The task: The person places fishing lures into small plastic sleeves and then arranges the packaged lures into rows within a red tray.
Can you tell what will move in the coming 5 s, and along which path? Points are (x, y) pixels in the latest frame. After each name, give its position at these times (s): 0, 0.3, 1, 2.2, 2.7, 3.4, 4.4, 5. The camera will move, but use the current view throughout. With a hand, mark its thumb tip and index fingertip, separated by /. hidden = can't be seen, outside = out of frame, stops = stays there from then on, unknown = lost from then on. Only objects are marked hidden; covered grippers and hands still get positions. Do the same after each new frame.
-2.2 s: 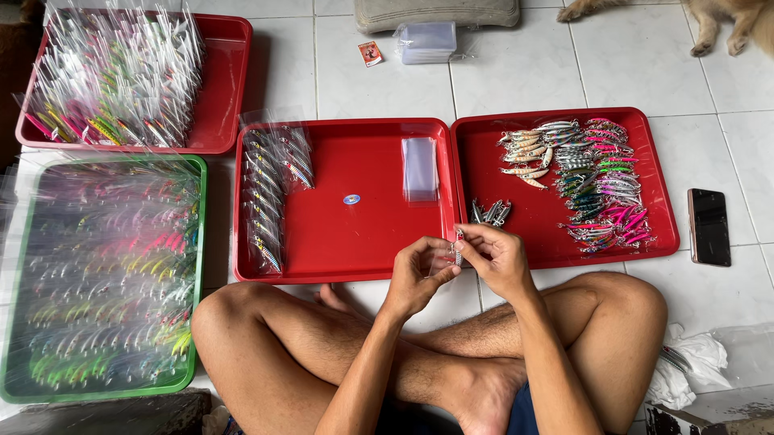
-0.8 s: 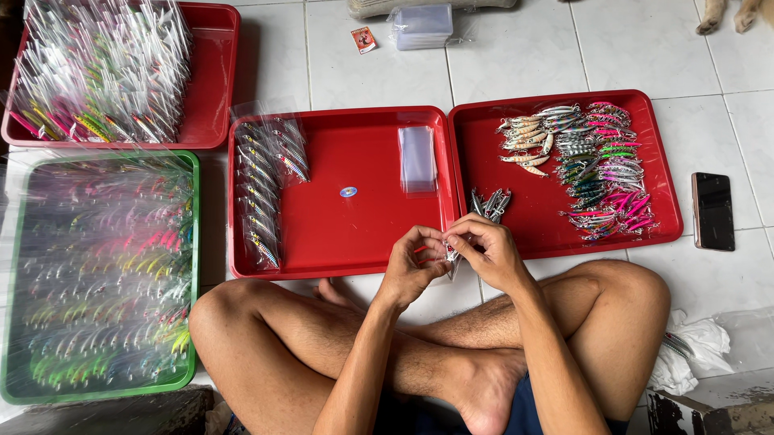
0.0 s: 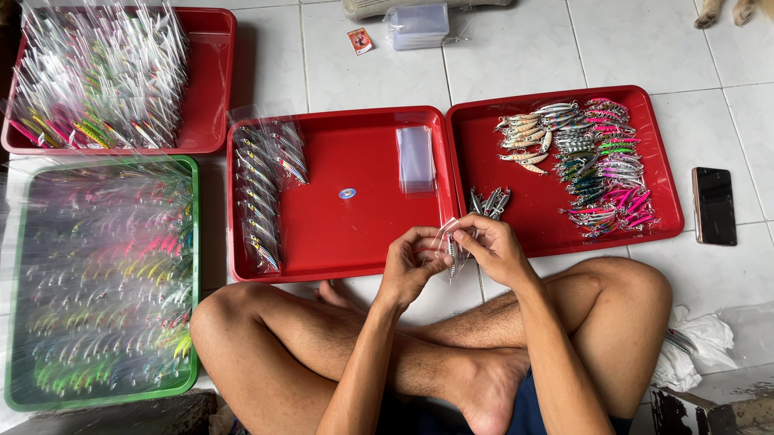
silver fishing lure: (452, 254) (452, 259) (437, 264) (423, 254) (378, 251) (295, 178) stops
small clear plastic sleeve: (450, 250) (450, 252) (435, 256) (422, 249) (380, 244) (291, 164) (294, 170) (294, 170)
left hand: (457, 262)/(447, 236) (449, 249)/(446, 236) (440, 248)/(419, 232) (415, 231)/(412, 230) (370, 229)/(364, 222) (235, 243)/(232, 244) (240, 243)/(243, 241) (357, 223)/(356, 222)
right hand: (454, 232)/(447, 230) (448, 240)/(442, 238) (439, 246)/(441, 210) (426, 249)/(429, 245) (381, 255)/(383, 247) (292, 180)/(293, 169) (307, 186)/(318, 160) (420, 190)/(415, 187)

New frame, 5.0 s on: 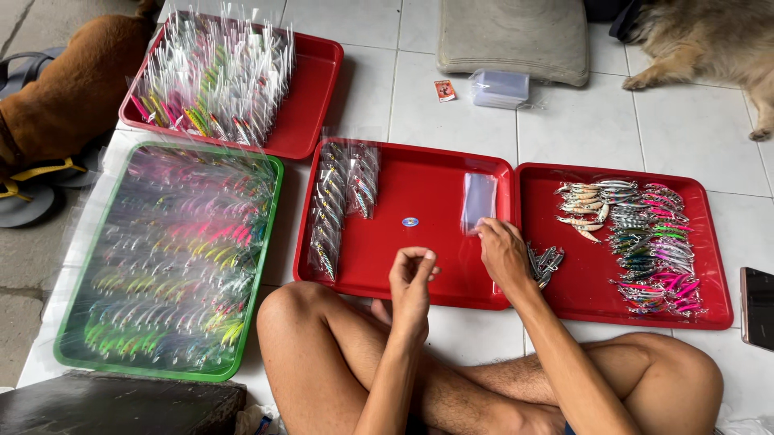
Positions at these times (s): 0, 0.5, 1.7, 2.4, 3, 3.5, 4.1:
small clear plastic sleeve: (478, 205) (487, 290) (494, 283) (485, 278) stops
silver fishing lure: hidden hidden (555, 283) (555, 283) (570, 281) stops
left hand: (431, 253)/(427, 252) (486, 308)/(489, 303) (489, 288)/(490, 289) (487, 280)/(489, 276) (482, 276)/(484, 276) (483, 278)/(485, 278) (489, 283)/(487, 279)
right hand: (480, 235)/(475, 231) (532, 266)/(523, 255) (561, 245)/(565, 235) (542, 290)/(550, 269) (551, 286)/(568, 272) (572, 288)/(574, 272) (574, 286)/(572, 275)

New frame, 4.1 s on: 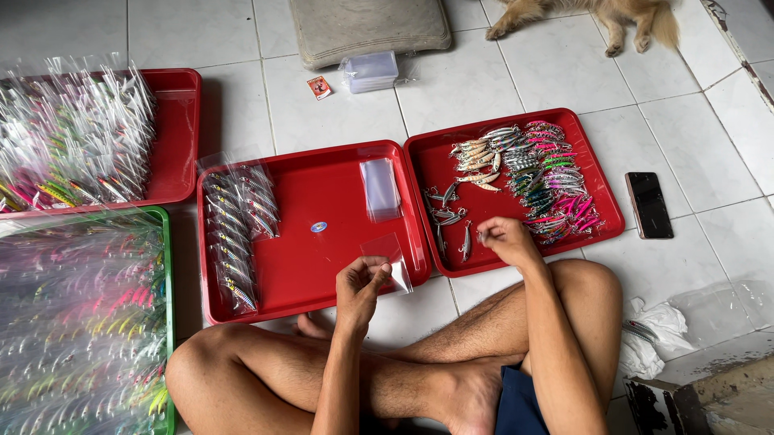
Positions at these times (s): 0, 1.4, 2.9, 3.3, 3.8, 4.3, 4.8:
silver fishing lure: (483, 237) (419, 264) (414, 267) (413, 267) (411, 270) (417, 266) (430, 251)
left hand: (391, 265)/(390, 261) (406, 277)/(408, 252) (416, 274)/(416, 261) (415, 279)/(409, 268) (392, 261)/(396, 266) (388, 262)/(388, 268) (400, 273)/(400, 259)
right hand: (483, 238)/(479, 228) (420, 263)/(415, 255) (415, 265)/(408, 261) (413, 264)/(407, 259) (411, 270)/(403, 264) (418, 265)/(410, 261) (435, 251)/(431, 243)

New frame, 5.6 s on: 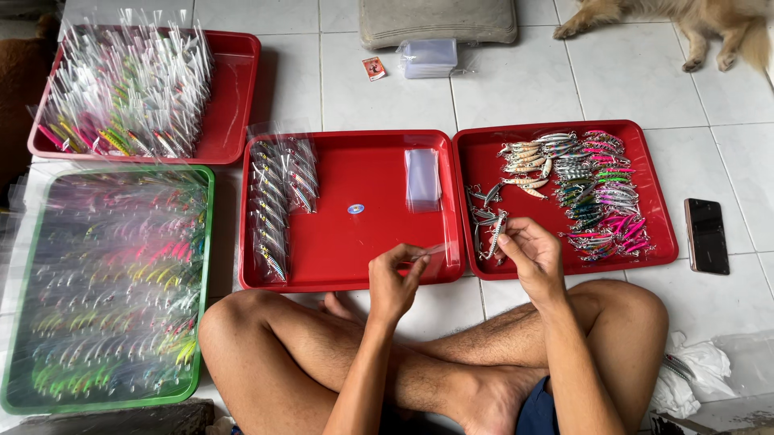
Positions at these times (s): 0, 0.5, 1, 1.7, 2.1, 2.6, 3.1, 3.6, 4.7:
small clear plastic sleeve: (432, 256) (445, 265) (435, 261) (413, 247) (402, 233) (412, 235) (410, 239) (435, 261) (440, 263)
silver fishing lure: (495, 236) (493, 237) (490, 239) (494, 232) (489, 233) (490, 232) (488, 228) (487, 229) (468, 245)
left hand: (427, 258)/(428, 252) (445, 272)/(442, 260) (442, 264)/(439, 250) (394, 238)/(395, 234) (396, 237)/(389, 232) (403, 244)/(377, 218) (411, 247)/(410, 243) (436, 258)/(443, 258) (439, 268)/(439, 259)
right hand: (501, 237)/(499, 227) (500, 239)/(500, 229) (494, 245)/(496, 231) (500, 236)/(499, 227) (495, 235)/(494, 225) (494, 233)/(492, 224) (494, 230)/(492, 222) (493, 231)/(493, 224) (473, 248)/(474, 239)

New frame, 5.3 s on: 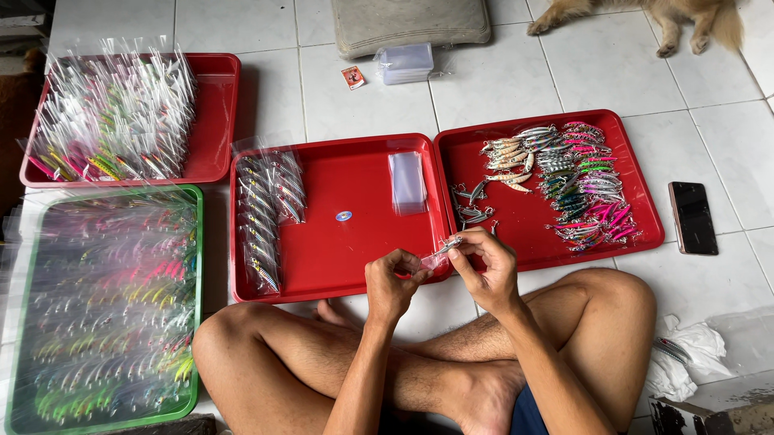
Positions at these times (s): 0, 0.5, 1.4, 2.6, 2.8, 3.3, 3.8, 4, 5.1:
small clear plastic sleeve: (429, 263) (429, 260) (429, 260) (430, 261) (429, 262) (431, 265) (429, 267) (429, 270) (438, 280)
silver fishing lure: (449, 247) (449, 246) (441, 247) (441, 252) (441, 253) (441, 256) (441, 258) (437, 262) (445, 258)
left hand: (426, 273)/(421, 266) (431, 270)/(422, 263) (428, 271)/(419, 264) (431, 271)/(423, 265) (432, 272)/(425, 265) (431, 276)/(426, 271) (434, 274)/(433, 259) (448, 279)/(436, 260) (444, 281)/(433, 250)
right hand: (451, 249)/(453, 238) (453, 249)/(455, 239) (447, 247)/(447, 239) (446, 253)/(447, 244) (446, 255)/(445, 247) (446, 258)/(448, 248) (446, 261)/(446, 253) (446, 260)/(447, 252) (450, 258)/(450, 247)

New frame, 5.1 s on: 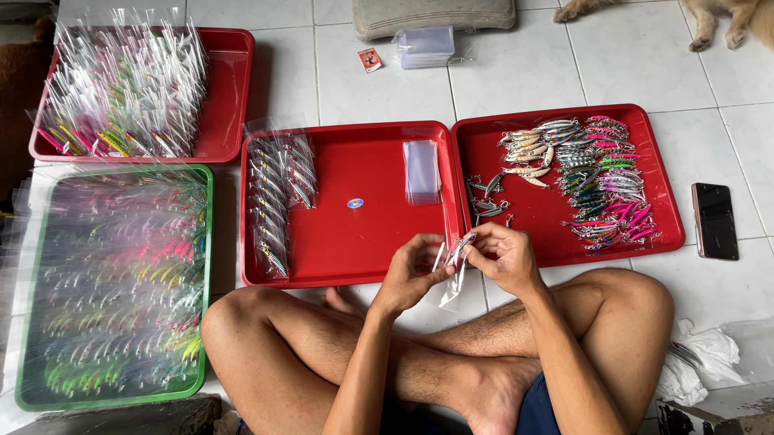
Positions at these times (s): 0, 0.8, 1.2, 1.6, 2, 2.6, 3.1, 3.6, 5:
small clear plastic sleeve: (451, 272) (452, 255) (450, 255) (449, 251) (450, 255) (449, 264) (446, 269) (448, 266) (446, 246)
silver fishing lure: (460, 250) (462, 247) (456, 249) (453, 246) (453, 253) (450, 265) (445, 270) (444, 273) (447, 253)
left hand: (458, 274)/(448, 241) (447, 263)/(441, 242) (448, 263)/(442, 243) (455, 272)/(449, 259) (457, 268)/(453, 253) (456, 267)/(452, 254) (458, 274)/(452, 257) (458, 276)/(453, 261) (441, 267)/(445, 247)
right hand: (465, 250)/(465, 239) (463, 249)/(463, 241) (456, 252)/(456, 246) (454, 251)/(454, 224) (456, 248)/(452, 231) (448, 251)/(447, 247) (446, 256)/(440, 251) (465, 250)/(440, 255) (453, 233)/(451, 230)

